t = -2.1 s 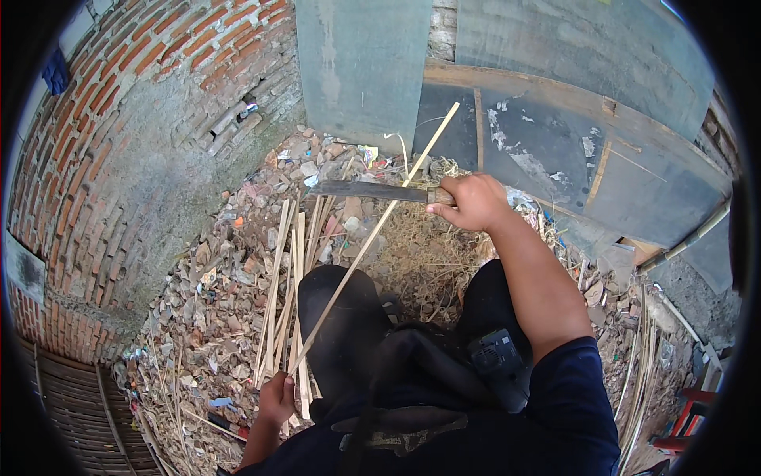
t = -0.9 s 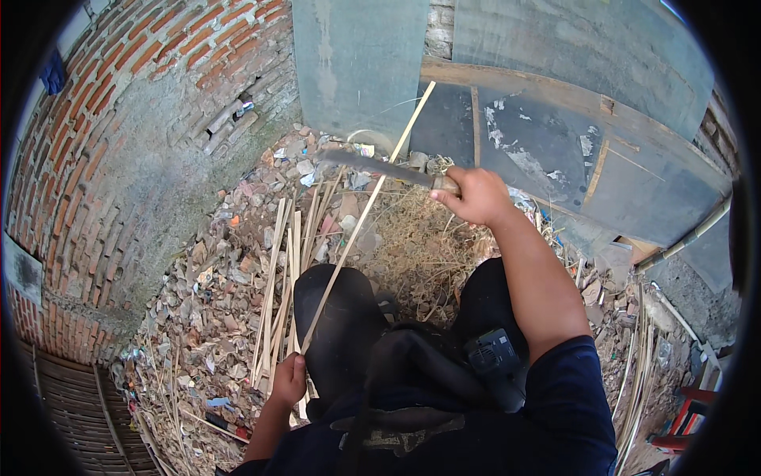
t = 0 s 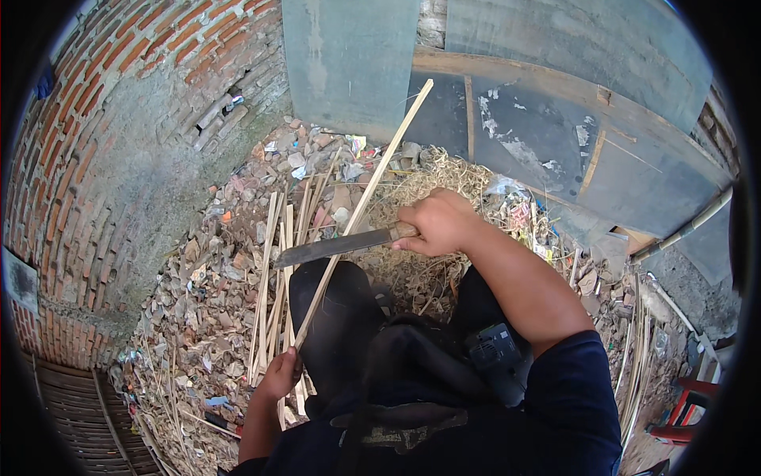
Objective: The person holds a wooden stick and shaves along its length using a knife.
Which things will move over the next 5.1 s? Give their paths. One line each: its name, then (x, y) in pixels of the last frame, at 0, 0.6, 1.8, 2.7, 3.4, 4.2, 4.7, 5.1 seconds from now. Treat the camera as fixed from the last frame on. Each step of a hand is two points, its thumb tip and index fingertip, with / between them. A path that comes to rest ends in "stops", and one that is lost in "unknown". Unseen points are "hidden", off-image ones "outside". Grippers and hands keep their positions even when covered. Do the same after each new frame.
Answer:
long pale wooden stick: (358, 214) (356, 212) (368, 224) (361, 223) (360, 220) (360, 222) (361, 222) (371, 224)
large knife with wooden handle: (348, 243) (356, 204) (428, 123) (351, 229) (368, 173) (367, 182) (371, 180) (427, 128)
right hand: (400, 238)/(417, 217) (408, 214)/(429, 200) (450, 165)/(469, 168) (399, 237)/(421, 221) (415, 207)/(434, 199) (412, 203)/(435, 198) (412, 206)/(433, 198) (443, 166)/(460, 170)

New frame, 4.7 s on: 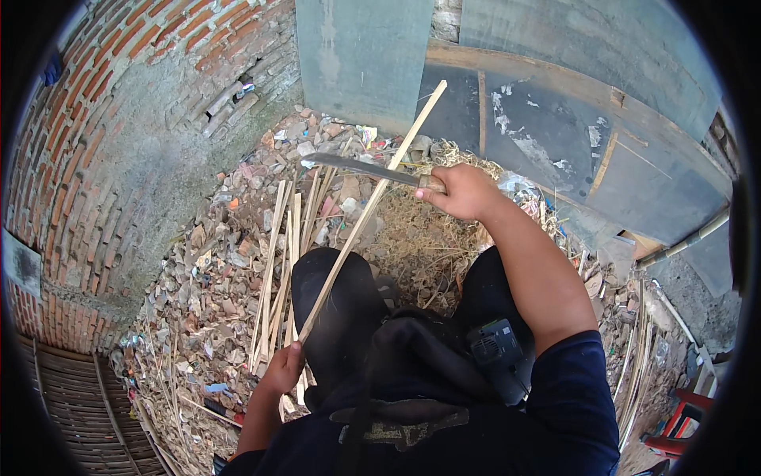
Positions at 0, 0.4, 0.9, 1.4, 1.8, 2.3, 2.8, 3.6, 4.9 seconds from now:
long pale wooden stick: (366, 213) (376, 215) (374, 213) (368, 202) (308, 133) (320, 88) (362, 103) (393, 116) (397, 163)
large knife with wooden handle: (377, 170) (435, 119) (384, 155) (371, 167) (356, 187) (354, 202) (344, 209) (346, 203) (349, 193)
left hand: (296, 342)/(301, 364) (298, 342)/(303, 359) (303, 346)/(299, 356) (300, 338)/(302, 353) (277, 289)/(292, 308) (281, 259)/(300, 284) (303, 261)/(322, 290) (304, 292)/(318, 317) (299, 316)/(307, 341)
right hand: (418, 198)/(440, 190) (450, 158)/(468, 163) (430, 184)/(453, 178) (426, 191)/(450, 182) (422, 206)/(442, 179) (421, 213)/(440, 180) (418, 219)/(437, 184) (423, 210)/(443, 176) (429, 197)/(448, 167)

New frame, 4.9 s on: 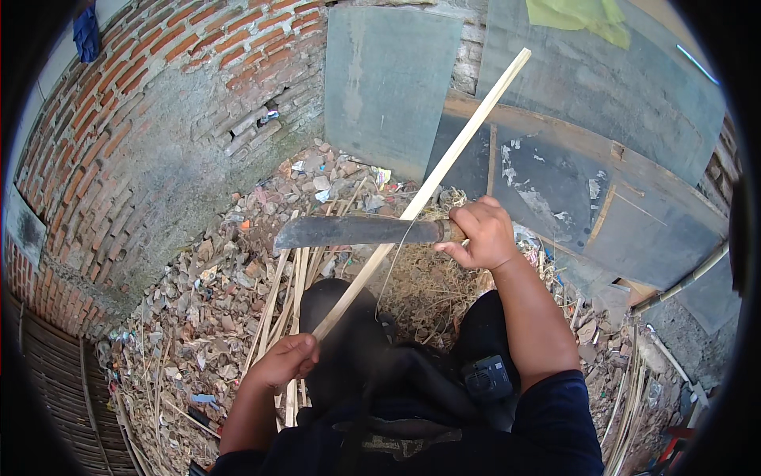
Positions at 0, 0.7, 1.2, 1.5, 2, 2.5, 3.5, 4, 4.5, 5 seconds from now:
long pale wooden stick: (414, 208) (402, 235) (393, 246) (408, 240) (379, 251) (368, 248) (384, 251) stops
large knife with wooden handle: (369, 231) (436, 161) (490, 137) (417, 175) (498, 156) (500, 180) (388, 225) (406, 210) (385, 223) (396, 216)
left hand: (308, 337)/(312, 361) (288, 359)/(288, 381) (273, 370)/(274, 392) (286, 364)/(285, 386) (287, 365)/(290, 382) (291, 361)/(288, 370) (311, 365)/(305, 376) stops
right hand: (440, 242)/(459, 216) (470, 211)/(489, 201) (499, 190)/(510, 191) (466, 214)/(481, 201) (500, 186)/(507, 200) (510, 199)/(508, 226) (424, 251)/(447, 243) (435, 239)/(457, 232) (425, 251)/(447, 242) (430, 246)/(452, 236)

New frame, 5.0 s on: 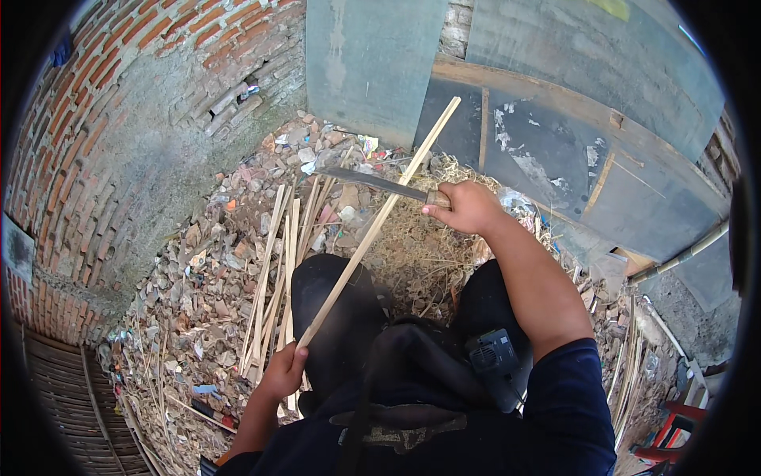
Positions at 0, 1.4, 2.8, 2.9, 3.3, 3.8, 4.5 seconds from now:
large knife with wooden handle: (384, 184) (369, 236) (373, 222) (387, 193) (361, 232) (358, 244) (364, 225)
right hand: (422, 214)/(445, 203) (425, 233)/(437, 216) (448, 222)/(444, 212) (452, 216)/(450, 205) (437, 230)/(435, 218) (432, 240)/(429, 229) (437, 232)/(433, 222)

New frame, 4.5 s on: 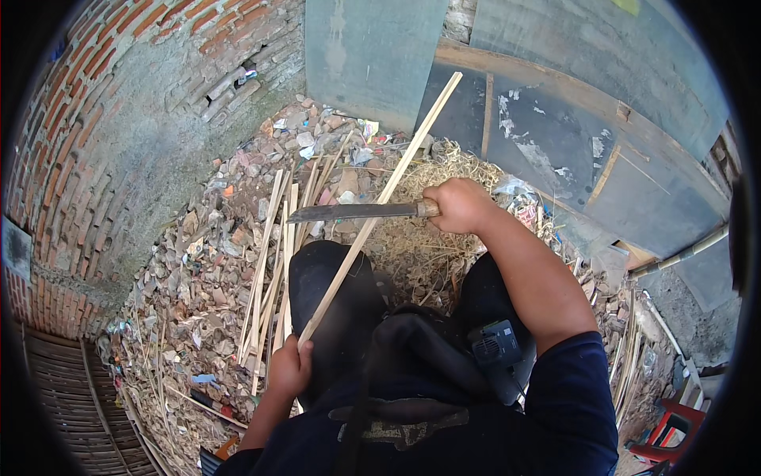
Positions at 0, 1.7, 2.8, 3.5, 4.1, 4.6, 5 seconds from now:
large knife with wooden handle: (364, 211) (365, 222) (430, 132) (408, 149) (404, 151) (413, 145) (403, 151)
right hand: (439, 218)/(435, 208) (442, 209)/(439, 202) (470, 176)/(470, 168) (458, 191)/(459, 183) (455, 193)/(457, 182) (455, 188)/(459, 176) (449, 187)/(460, 175)

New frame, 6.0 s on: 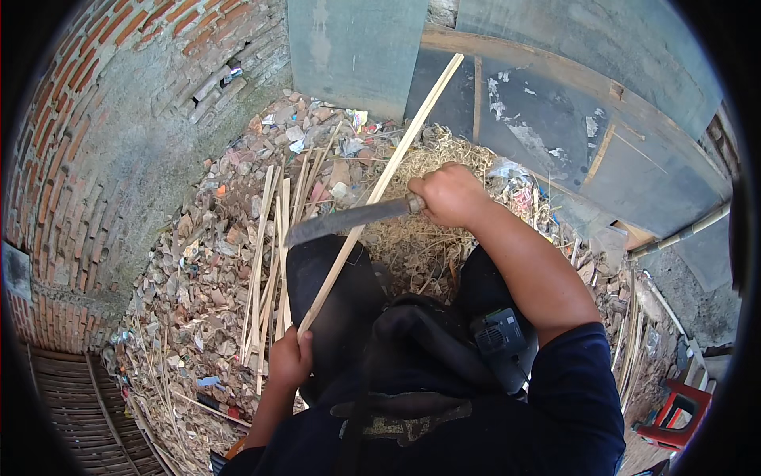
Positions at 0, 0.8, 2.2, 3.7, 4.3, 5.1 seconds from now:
large knife with wooden handle: (356, 217) (377, 168) (359, 183) (410, 135) (396, 133) (390, 149)
left hand: (309, 333)/(300, 342) (307, 331)/(296, 341) (304, 333)/(293, 341) (292, 344)/(284, 355) (291, 340)/(285, 349) (288, 346)/(282, 356)
right hand: (432, 205)/(426, 195) (439, 189)/(435, 178) (430, 199)/(423, 186) (461, 173)/(456, 160) stops

